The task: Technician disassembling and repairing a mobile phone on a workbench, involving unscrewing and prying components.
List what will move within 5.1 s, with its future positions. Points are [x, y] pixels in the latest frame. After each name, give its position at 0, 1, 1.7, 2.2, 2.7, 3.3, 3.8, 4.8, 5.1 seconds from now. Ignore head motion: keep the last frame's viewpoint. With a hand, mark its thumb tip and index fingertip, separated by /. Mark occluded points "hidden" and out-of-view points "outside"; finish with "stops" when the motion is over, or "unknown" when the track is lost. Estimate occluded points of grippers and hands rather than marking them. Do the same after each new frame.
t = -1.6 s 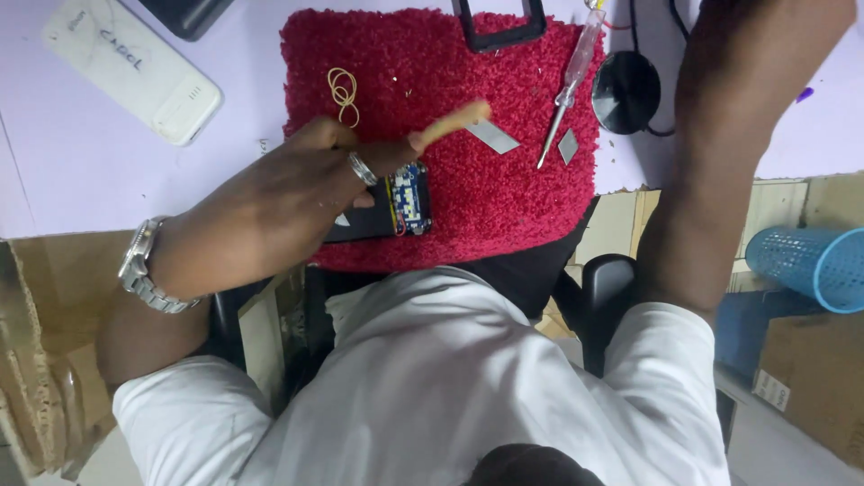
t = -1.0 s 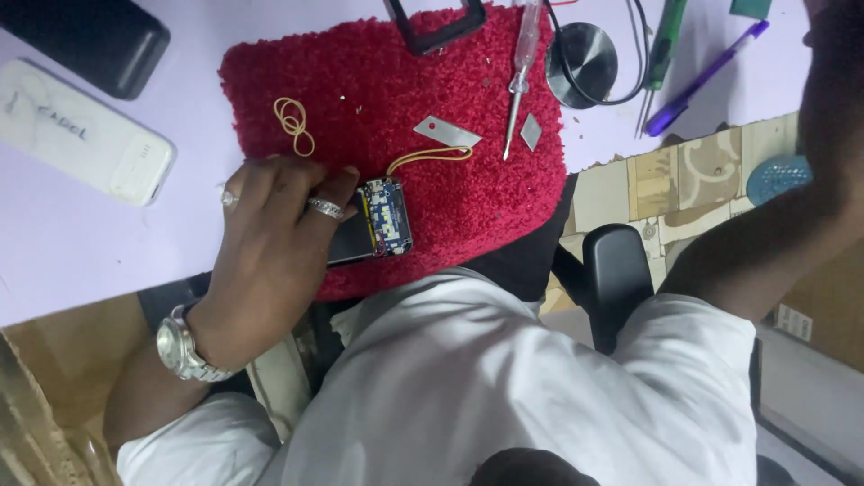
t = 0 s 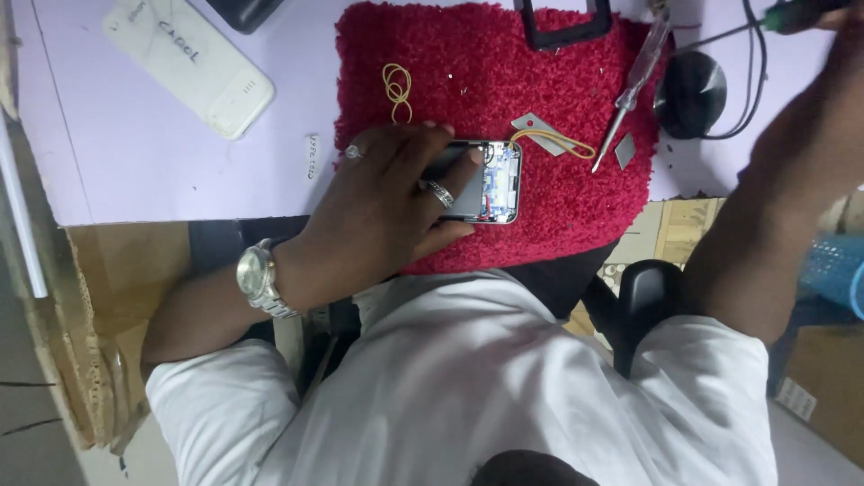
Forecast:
opened black phone-like device with blue circuit board: [452, 181] [449, 182] [432, 182] stops
green and black screwdriver: [785, 71] [762, 21] [672, 143] [645, 167] [634, 174] [624, 134] [612, 136] [559, 148] [564, 150]
left hand: [466, 227]/[467, 157] [475, 225]/[478, 164] [503, 183]/[472, 154] [486, 172]/[458, 178] [487, 184]/[464, 182] [499, 236]/[475, 145] stops

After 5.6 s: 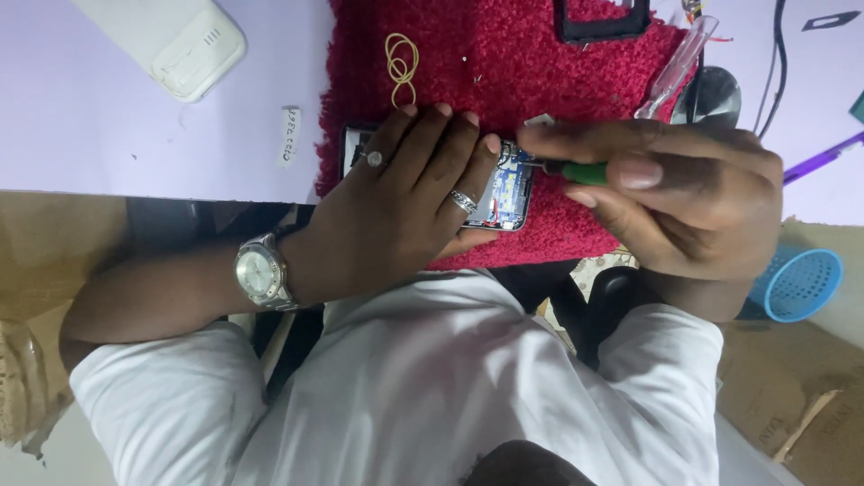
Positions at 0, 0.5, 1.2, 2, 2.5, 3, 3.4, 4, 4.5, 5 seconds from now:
green and black screwdriver: [585, 171] [578, 172] [561, 185] [600, 176] [610, 173] [632, 183] [634, 144] [686, 180] [655, 209] [640, 207]
left hand: [505, 241]/[492, 140] [506, 240]/[496, 141] [475, 250]/[496, 137] [456, 88]/[440, 115] [439, 72]/[433, 104] [491, 147]/[476, 140] [483, 167]/[472, 177] [486, 166]/[475, 170] stops
right hand: [553, 205]/[612, 155] [548, 238]/[597, 186] [550, 209]/[559, 180] [561, 188]/[614, 136] [562, 189]/[633, 138] [570, 176]/[684, 137] [575, 144]/[713, 87] [601, 173]/[750, 139] [579, 202]/[779, 218] [568, 201]/[749, 207]

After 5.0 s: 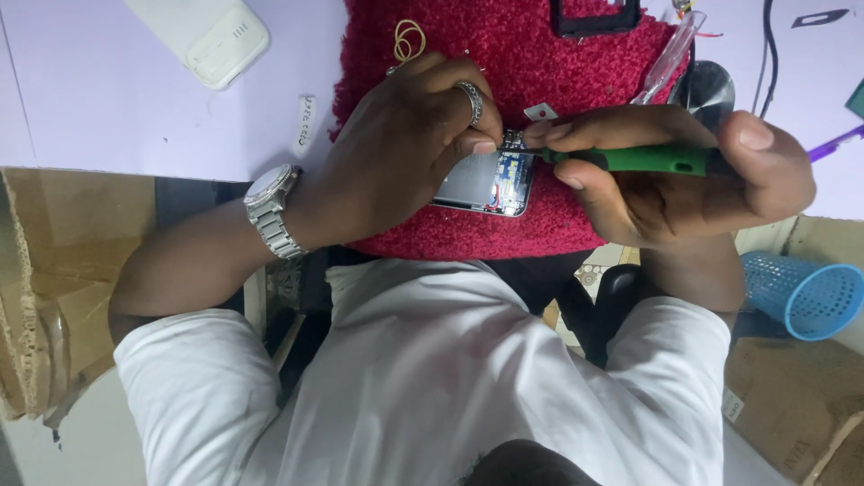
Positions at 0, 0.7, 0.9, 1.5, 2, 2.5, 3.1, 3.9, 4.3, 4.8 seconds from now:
green and black screwdriver: [635, 159] [638, 156] [652, 154] [590, 173] [585, 176] [546, 208] [535, 203] [547, 211] [562, 193] [541, 208]
right hand: [569, 167]/[732, 139] [574, 153]/[748, 133] [580, 161]/[740, 102] [538, 191]/[644, 109] [540, 199]/[632, 125] [558, 229]/[542, 206] [529, 255]/[554, 218] [490, 252]/[576, 219] [511, 233]/[581, 176] [529, 220]/[565, 181]

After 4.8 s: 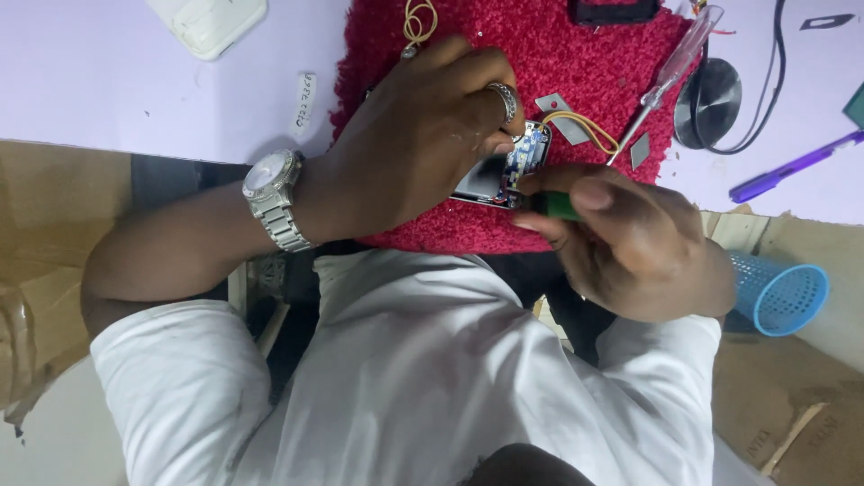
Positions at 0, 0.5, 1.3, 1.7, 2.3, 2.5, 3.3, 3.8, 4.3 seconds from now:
opened black phone-like device with blue circuit board: [459, 161] [460, 152] [469, 130] [472, 130] [478, 124] [478, 123] [476, 127] [478, 121] [501, 130]
green and black screwdriver: [556, 204] [768, 213] [617, 192] [629, 206] [600, 184] [591, 177] [598, 176] [635, 168] [665, 125]
left hand: [511, 133]/[498, 137] [475, 238]/[510, 86] [510, 132]/[515, 83] [491, 135]/[524, 93] [490, 113]/[525, 81] [501, 115]/[521, 79] [487, 146]/[512, 88] [509, 161]/[508, 71] [522, 209]/[517, 60]
right hand: [539, 215]/[590, 176] [715, 187]/[705, 184] [628, 149]/[540, 134] [627, 142]/[560, 142] [597, 146]/[571, 95] [590, 172]/[571, 96] [542, 181]/[557, 109] [567, 180]/[628, 90] [613, 131]/outside

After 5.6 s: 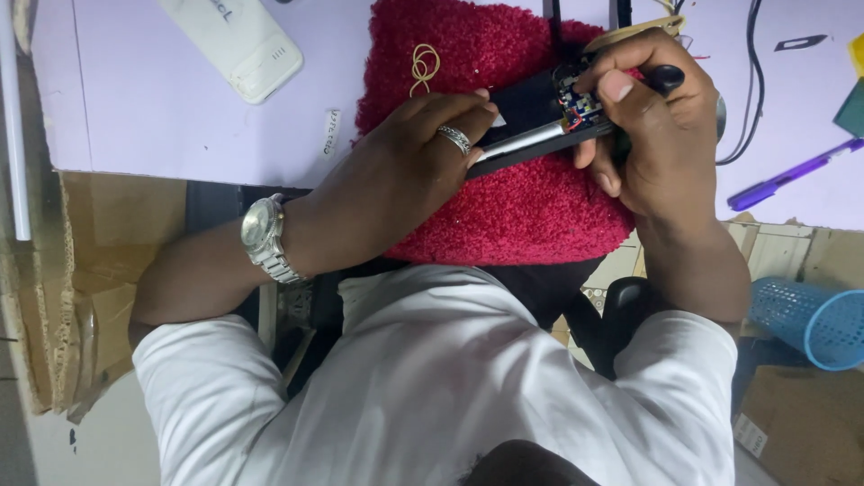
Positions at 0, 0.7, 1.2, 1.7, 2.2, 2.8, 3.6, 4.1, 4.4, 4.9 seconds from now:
opened black phone-like device with blue circuit board: [513, 119] [516, 121] [517, 122] [507, 136] [466, 141] [445, 159] stops
green and black screwdriver: [655, 89] [649, 88] [650, 87] [673, 99] [593, 125] [526, 146] [586, 141] [600, 114] stops
metal blade piece with a hole: [578, 146] [578, 146] [578, 146] [578, 146] [578, 146] [578, 146] [578, 146] [564, 146] [581, 213] [527, 251]
left hand: [472, 161]/[493, 114] [467, 158]/[491, 110] [463, 159]/[488, 110] [444, 124]/[481, 90] [409, 133]/[505, 127] [386, 158]/[468, 88] [365, 165]/[455, 103] [369, 169]/[479, 121] [375, 155]/[464, 94] [367, 164]/[465, 95]
right hand: [606, 74]/[592, 88] [606, 75]/[594, 93] [605, 76]/[593, 94] [605, 93]/[611, 43] [563, 98]/[590, 75] [530, 150]/[541, 116] [572, 170]/[579, 154] [571, 139]/[581, 138] [577, 221]/[583, 215] [534, 255]/[533, 257]

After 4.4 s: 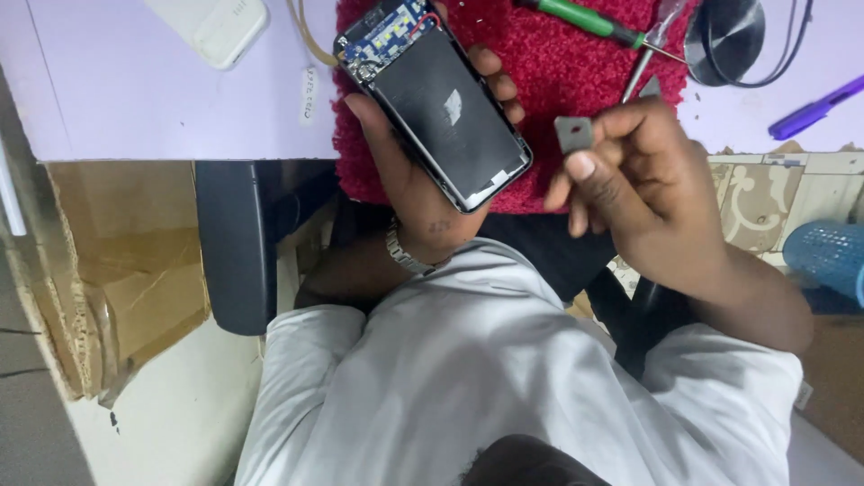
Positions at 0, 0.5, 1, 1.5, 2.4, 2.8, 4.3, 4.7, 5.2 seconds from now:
opened black phone-like device with blue circuit board: [432, 97] [426, 98] [418, 111] [417, 116] stops
metal blade piece with a hole: [575, 138] [522, 195] [511, 200] [509, 202] [514, 218] [534, 189] [536, 198] [532, 194] [524, 199]
left hand: [350, 105]/[442, 22] [340, 116]/[442, 23] [331, 141]/[410, 21] [331, 149]/[407, 28] [327, 147]/[403, 29] [326, 152]/[402, 28] [328, 144]/[407, 28] [330, 147]/[407, 26] [334, 145]/[412, 33]
right hand: [579, 157]/[586, 149] [534, 201]/[534, 205] [520, 216]/[518, 210] [511, 220]/[494, 228] [520, 234]/[535, 267] [539, 201]/[520, 225] [541, 207]/[519, 231] [536, 206]/[516, 230] [529, 214]/[513, 235]

